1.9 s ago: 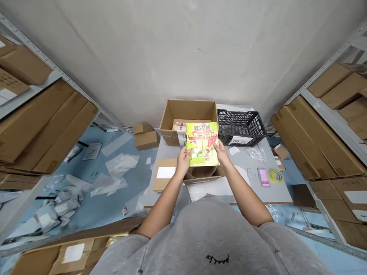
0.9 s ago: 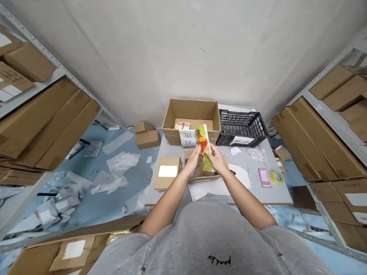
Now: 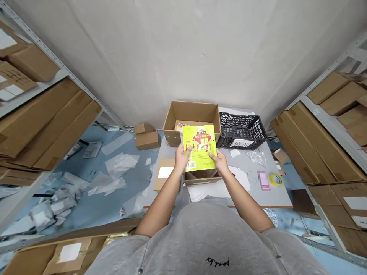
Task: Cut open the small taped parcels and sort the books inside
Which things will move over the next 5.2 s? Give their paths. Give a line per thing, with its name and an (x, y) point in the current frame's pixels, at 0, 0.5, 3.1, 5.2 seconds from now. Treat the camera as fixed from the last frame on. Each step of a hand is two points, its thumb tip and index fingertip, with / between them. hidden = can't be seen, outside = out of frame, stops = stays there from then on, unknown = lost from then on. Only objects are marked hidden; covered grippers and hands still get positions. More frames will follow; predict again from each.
yellow-green book: (200, 147) (207, 143) (197, 134) (199, 131)
open cardboard box with white padding: (202, 175) (202, 175) (202, 175) (294, 143)
left hand: (193, 145)/(190, 145) (198, 147)/(196, 143) (190, 128)/(190, 126) (242, 142)/(243, 136)
right hand: (208, 153)/(207, 149) (206, 153)/(205, 148) (203, 126)/(203, 122) (286, 166)/(284, 161)

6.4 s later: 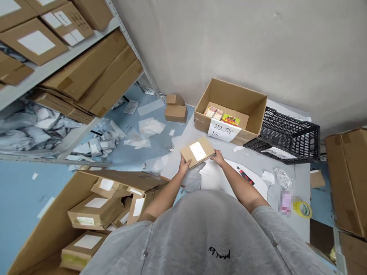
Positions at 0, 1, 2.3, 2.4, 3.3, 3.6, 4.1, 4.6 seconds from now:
small taped parcel with white label: (198, 153) (222, 164) (223, 160) stops
red and black utility knife: (245, 176) (245, 176) (251, 171) (245, 166) (223, 158) (222, 157) (221, 158) (226, 158)
right hand: (210, 158)/(211, 150) (233, 166)/(235, 164) (244, 173)/(245, 170) (242, 169)/(242, 164) (223, 161)/(223, 158) (221, 159)/(221, 158) (220, 157)/(220, 157) (225, 159)/(224, 158)

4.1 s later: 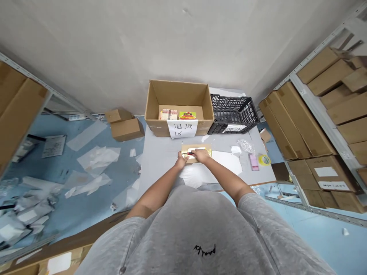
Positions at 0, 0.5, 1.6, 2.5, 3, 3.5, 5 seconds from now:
red and black utility knife: (193, 154) (197, 152) (218, 153) (214, 157) stops
left hand: (189, 156)/(183, 151) (190, 155)/(183, 150) (189, 155)/(182, 151) (191, 165)/(183, 154) (187, 159)/(182, 158) (186, 158)/(183, 158) (185, 150)/(182, 152)
right hand: (191, 154)/(192, 153) (197, 153)/(195, 153) (218, 155)/(218, 154) (216, 164)/(216, 156) (207, 157)/(209, 150) (205, 158)/(205, 153) (204, 150)/(204, 153)

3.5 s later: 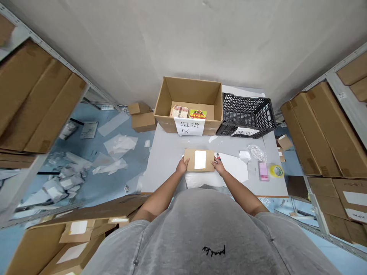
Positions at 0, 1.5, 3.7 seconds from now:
small taped parcel with white label: (200, 160) (198, 152) (194, 151)
left hand: (190, 157)/(188, 156) (190, 148)/(187, 150) (199, 155)/(189, 148)
right hand: (209, 160)/(210, 154) (209, 150)/(210, 154) unknown

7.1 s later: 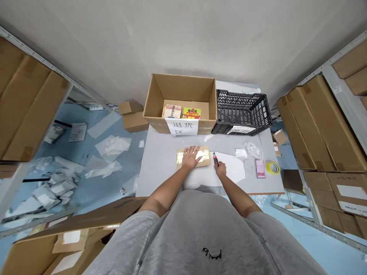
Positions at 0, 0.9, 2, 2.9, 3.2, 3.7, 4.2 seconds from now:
red and black utility knife: (216, 160) hidden (215, 157) (214, 153) (213, 154) (213, 163) (213, 161)

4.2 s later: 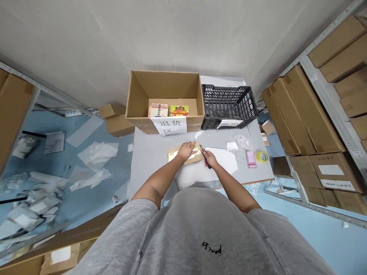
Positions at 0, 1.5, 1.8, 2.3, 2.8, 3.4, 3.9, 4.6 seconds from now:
small taped parcel with white label: (185, 154) (185, 157) (185, 158) (186, 158) (186, 159) stops
red and black utility knife: (205, 157) (200, 158) (201, 161) (207, 163) (205, 148) (203, 149) (210, 161) (209, 164)
left hand: (197, 151)/(195, 142) (197, 149)/(194, 143) (198, 150)/(195, 143) (199, 153)/(195, 144) (200, 162)/(197, 152) (202, 166)/(197, 157) (201, 158)/(197, 157) (200, 158)/(197, 159)
right hand: (201, 151)/(203, 156) (199, 152)/(198, 155) (201, 155)/(199, 156) (205, 155)/(205, 159) (197, 151)/(203, 150) (196, 154)/(201, 151) (206, 155)/(206, 156) (206, 160)/(204, 160)

